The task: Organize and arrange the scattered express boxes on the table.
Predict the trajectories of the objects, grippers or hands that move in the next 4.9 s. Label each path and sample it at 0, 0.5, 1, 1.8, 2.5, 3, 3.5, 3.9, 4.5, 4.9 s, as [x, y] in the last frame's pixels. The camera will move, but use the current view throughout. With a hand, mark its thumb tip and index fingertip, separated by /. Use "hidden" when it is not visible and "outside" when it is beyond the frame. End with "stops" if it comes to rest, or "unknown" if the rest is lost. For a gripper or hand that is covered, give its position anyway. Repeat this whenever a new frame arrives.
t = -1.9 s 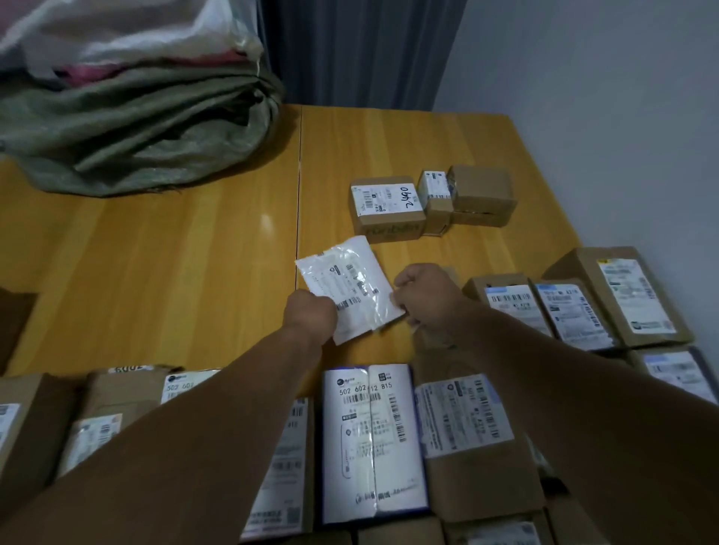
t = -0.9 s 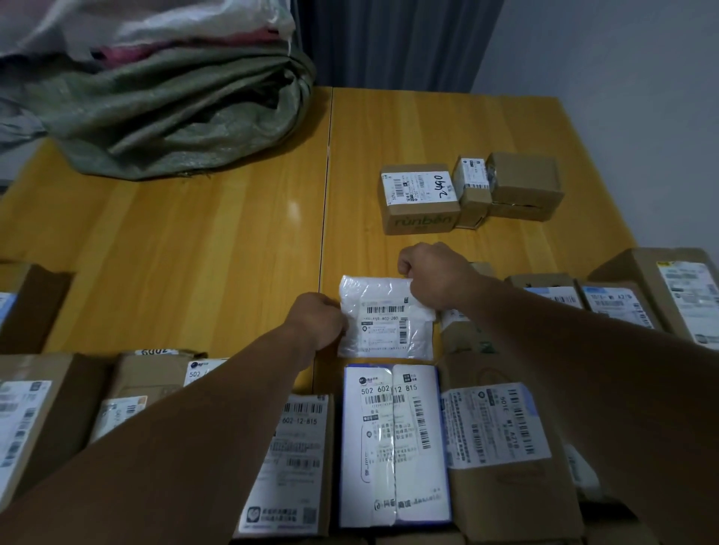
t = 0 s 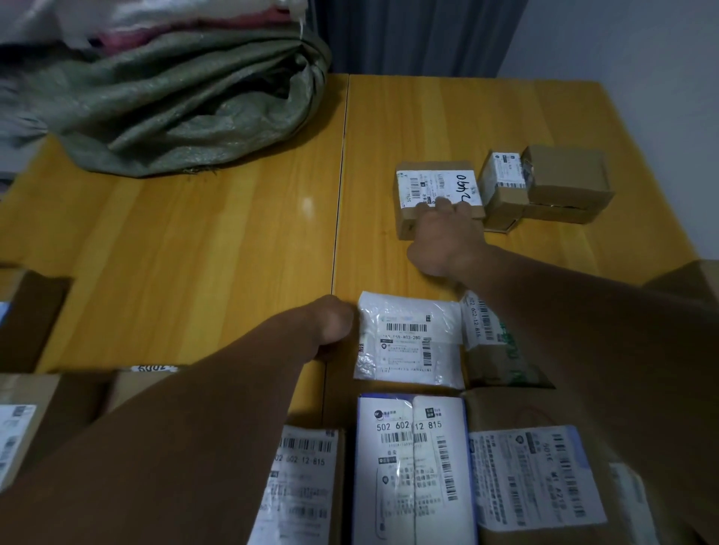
cardboard box marked 2490: [438, 198] [423, 212] [407, 233] [304, 305] [317, 322] [246, 305] [228, 311] [223, 297] stops
small narrow cardboard box: [504, 190] [504, 190] [504, 190] [504, 190] [504, 190] [504, 190] [504, 190] [504, 190] [504, 190] [479, 185]
medium taped brown cardboard box: [566, 183] [566, 183] [566, 183] [566, 183] [566, 183] [566, 183] [566, 183] [566, 183] [560, 179] [534, 186]
left hand: [339, 326]/[349, 332] [332, 327]/[343, 334] [332, 333]/[341, 340] [241, 298]/[255, 292] [279, 303]/[275, 310] [200, 313]/[195, 301] [269, 286]/[251, 266] [366, 268]/[363, 255] [487, 210]/[471, 173] [504, 213]/[485, 182]
right hand: [418, 245]/[423, 215] [418, 249]/[425, 209] [401, 265]/[419, 207] [241, 303]/[334, 273] [310, 315]/[325, 319] [265, 326]/[257, 324] [336, 286]/[339, 274] [477, 219]/[489, 216] [544, 207]/[562, 169] [526, 212]/[528, 180]

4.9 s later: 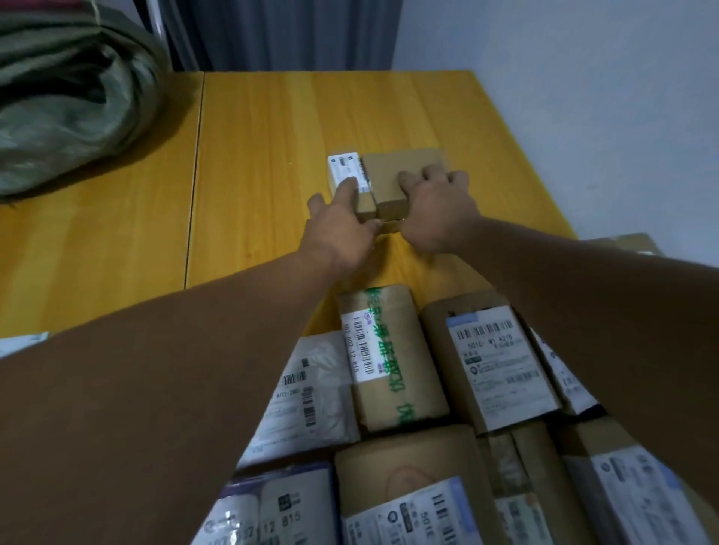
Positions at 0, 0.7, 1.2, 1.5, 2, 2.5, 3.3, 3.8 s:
small narrow cardboard box: [351, 187] [138, 271] [115, 311] [59, 292] outside outside outside hidden
medium taped brown cardboard box: [406, 183] [211, 278] [209, 295] [174, 268] outside outside outside hidden
left hand: [374, 217]/[352, 184] [193, 306]/[130, 282] [139, 363]/[85, 334] [86, 341]/[16, 321] outside outside outside unknown
right hand: [402, 212]/[401, 176] [247, 303]/[221, 257] [230, 320]/[231, 239] [178, 312]/[233, 233] outside/[35, 348] outside/[60, 320] outside unknown

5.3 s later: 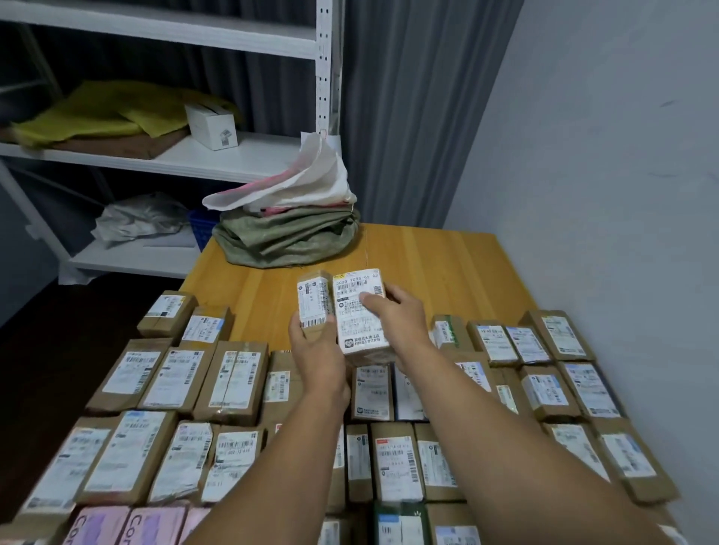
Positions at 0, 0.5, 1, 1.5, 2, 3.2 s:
small narrow cardboard box: [315, 303] [326, 280] [318, 299] [322, 313] [321, 315] [255, 309]
medium taped brown cardboard box: [363, 315] [363, 302] [372, 325] [371, 340] [373, 335] [336, 314]
left hand: [336, 316]/[305, 305] [344, 293]/[321, 275] [326, 304]/[305, 305] [329, 317]/[307, 320] [328, 317]/[304, 321] [260, 321]/[256, 328]
right hand: [361, 297]/[367, 293] [337, 293]/[378, 285] [354, 315]/[392, 309] [354, 334]/[391, 327] [365, 322]/[385, 312] [248, 314]/[272, 304]

